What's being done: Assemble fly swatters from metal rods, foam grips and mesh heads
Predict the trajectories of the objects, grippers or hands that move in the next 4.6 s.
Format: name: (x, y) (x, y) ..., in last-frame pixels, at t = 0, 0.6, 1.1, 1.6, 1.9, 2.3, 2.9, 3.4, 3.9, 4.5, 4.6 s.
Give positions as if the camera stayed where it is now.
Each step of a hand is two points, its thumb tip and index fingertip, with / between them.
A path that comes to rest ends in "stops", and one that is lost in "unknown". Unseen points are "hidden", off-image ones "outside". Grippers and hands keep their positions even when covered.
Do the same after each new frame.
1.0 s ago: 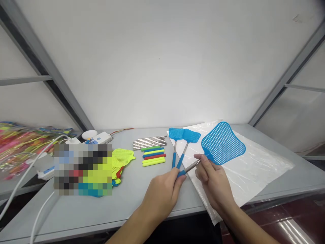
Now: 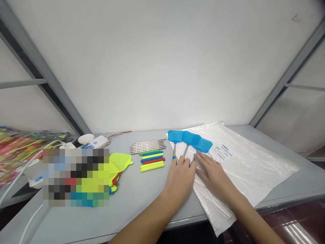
blue telescopic fly swatter: (198, 150) (191, 161) stops
yellow foam grip: (153, 167) (153, 167) (153, 167) (153, 167) (153, 167) (153, 175) (154, 173) (156, 179) (169, 192) (165, 193) (167, 193)
telescopic metal rod: hidden hidden hidden hidden (146, 144) (149, 143) (180, 155) (184, 178) (185, 190) stops
left hand: (193, 170)/(193, 168) (190, 167)/(193, 165) (193, 169)/(192, 164) (148, 179)/(151, 180) (145, 181)/(148, 177) (147, 181)/(148, 177) (141, 183)/(146, 175) (142, 186)/(149, 179) (165, 195)/(164, 194) (161, 196)/(161, 196) (162, 196)/(162, 196)
right hand: (197, 169)/(194, 155) (197, 167)/(194, 155) (197, 168)/(195, 154) (175, 163)/(171, 157) (147, 142)/(146, 139) (146, 144)/(146, 141) (181, 158)/(179, 154) (193, 183)/(187, 176) (187, 191)/(183, 183) (192, 189)/(187, 188) (191, 188)/(186, 189)

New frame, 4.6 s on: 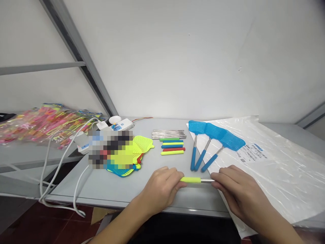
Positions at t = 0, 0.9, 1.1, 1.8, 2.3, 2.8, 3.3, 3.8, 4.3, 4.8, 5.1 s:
yellow foam grip: (188, 180) (158, 197) (150, 201) (173, 176) (173, 219) hidden hidden hidden hidden hidden hidden
telescopic metal rod: (207, 180) (171, 160) (159, 163) (162, 143) (194, 165) (198, 172) (198, 173) (201, 171) (200, 173) (208, 171) (207, 170)
yellow mesh swatter head: (142, 143) (142, 143) (142, 143) (181, 94) (241, 137) (217, 142) (218, 142) (224, 142) (222, 148) (236, 144) (237, 144)
left hand: (184, 182)/(183, 182) (161, 170)/(167, 178) (156, 164)/(162, 173) (162, 144)/(166, 151) (189, 170)/(195, 181) (195, 176)/(200, 179) (194, 176)/(201, 183) (201, 174)/(205, 183) (200, 177)/(203, 184) (205, 178)/(204, 191) (205, 178)/(203, 190)
right hand: (217, 182)/(211, 181) (164, 147)/(160, 145) (149, 152)/(143, 145) (185, 108)/(185, 115) (231, 154)/(231, 172) (213, 155)/(208, 169) (211, 157)/(211, 173) (212, 159)/(215, 176) (205, 161)/(206, 178) (218, 153)/(222, 171) (208, 160)/(211, 177)

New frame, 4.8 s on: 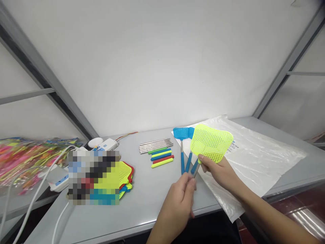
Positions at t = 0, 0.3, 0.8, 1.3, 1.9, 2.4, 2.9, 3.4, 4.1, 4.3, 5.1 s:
yellow foam grip: hidden hidden hidden hidden hidden hidden (151, 175) (156, 180) (130, 179) (146, 178) (154, 181)
telescopic metal rod: (196, 172) (195, 172) (208, 158) (218, 153) (238, 145) (239, 142) (246, 142) (243, 146) (220, 150) (221, 150) (204, 159)
yellow mesh swatter head: (211, 143) (212, 143) (238, 124) (277, 112) (314, 100) (313, 96) hidden hidden (307, 119) (296, 120) (256, 134)
left hand: (194, 179)/(196, 192) (194, 179)/(195, 190) (192, 181)/(191, 191) (185, 182)/(182, 191) (173, 180)/(167, 190) (170, 175)/(165, 184) (153, 177)/(149, 183) (153, 184)/(154, 191) (125, 176)/(129, 173) (144, 178)/(145, 176) (154, 180)/(152, 181)
right hand: (199, 154)/(206, 168) (193, 162)/(198, 177) (199, 156)/(204, 175) (219, 141)/(222, 158) (241, 129)/(248, 147) (219, 139)/(225, 157) (262, 124)/(265, 142) (218, 142)/(226, 161) (239, 133)/(240, 148) (223, 141)/(209, 152) (235, 137)/(222, 139)

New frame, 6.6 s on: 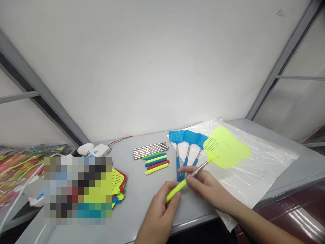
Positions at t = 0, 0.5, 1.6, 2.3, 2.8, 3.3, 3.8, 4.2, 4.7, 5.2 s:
yellow foam grip: (176, 190) (185, 169) (182, 161) (182, 165) stops
telescopic metal rod: (198, 171) (190, 151) (184, 147) (183, 149) stops
yellow mesh swatter head: (226, 148) (197, 129) (185, 136) stops
yellow foam grip: (157, 169) (157, 169) (157, 169) (157, 169) (157, 169) (157, 169) (164, 192) (164, 188) (182, 190) (179, 188)
telescopic metal rod: hidden hidden hidden hidden (148, 148) (147, 146) (190, 158) (189, 185) (193, 190) (194, 188)
left hand: (180, 191)/(179, 189) (184, 176)/(183, 176) (182, 164)/(180, 164) (173, 172)/(171, 182) (150, 191)/(151, 195) (152, 189)/(153, 183) (163, 191)/(161, 193) (163, 193)/(164, 189) (173, 192)/(177, 190) (178, 193)/(171, 193)
right hand: (189, 174)/(183, 173) (185, 157)/(194, 168) (183, 152)/(189, 158) (179, 150)/(185, 156) (156, 148)/(158, 148) (155, 143)/(155, 143) (203, 160)/(201, 157) (207, 188)/(199, 182) (203, 190)/(195, 184) (203, 190)/(195, 184)

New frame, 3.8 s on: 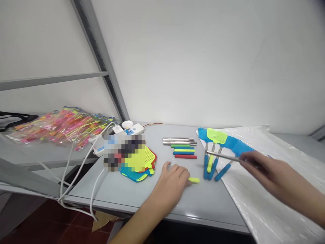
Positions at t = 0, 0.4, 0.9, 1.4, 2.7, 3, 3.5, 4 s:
yellow foam grip: (189, 180) (191, 176) (211, 185) (211, 182) (206, 184) (212, 175) (212, 180) (208, 182)
telescopic metal rod: (227, 157) (222, 183) (227, 190) (231, 189) (224, 188) (227, 181) (229, 186) (225, 186)
left hand: (188, 179)/(186, 180) (190, 180)/(190, 178) (201, 183)/(204, 184) (212, 186)/(200, 184) (210, 190)/(196, 185) (213, 180)/(202, 180) (213, 186)/(206, 180) (207, 186)/(198, 183)
right hand: (242, 165)/(239, 161) (242, 194)/(232, 185) (238, 194)/(227, 186) (236, 195)/(226, 186) (230, 194)/(224, 186) (234, 191)/(229, 183) (237, 194)/(230, 185) (230, 190)/(224, 186)

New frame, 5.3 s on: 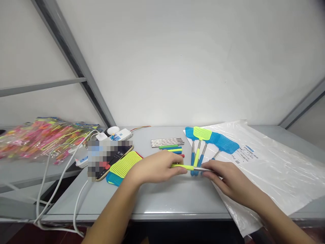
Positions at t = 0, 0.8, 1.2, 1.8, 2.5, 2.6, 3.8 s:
yellow foam grip: (183, 167) (172, 196) (117, 203) (107, 200) (190, 191) hidden hidden
telescopic metal rod: (203, 169) (186, 193) (112, 167) (93, 168) (198, 156) (205, 168) (210, 177)
yellow mesh swatter head: (126, 164) (126, 164) (126, 164) (128, 172) (231, 147) (234, 151) (233, 153)
left hand: (187, 171)/(181, 176) (178, 199)/(176, 206) (113, 174)/(122, 182) (96, 174)/(106, 180) (193, 165)/(197, 177) (200, 176)/(204, 190) (204, 181)/(210, 194)
right hand: (206, 173)/(202, 174) (189, 195)/(186, 190) (145, 175)/(139, 164) (140, 175)/(133, 177) (228, 160)/(227, 167) (228, 163)/(228, 167) (225, 164)/(232, 178)

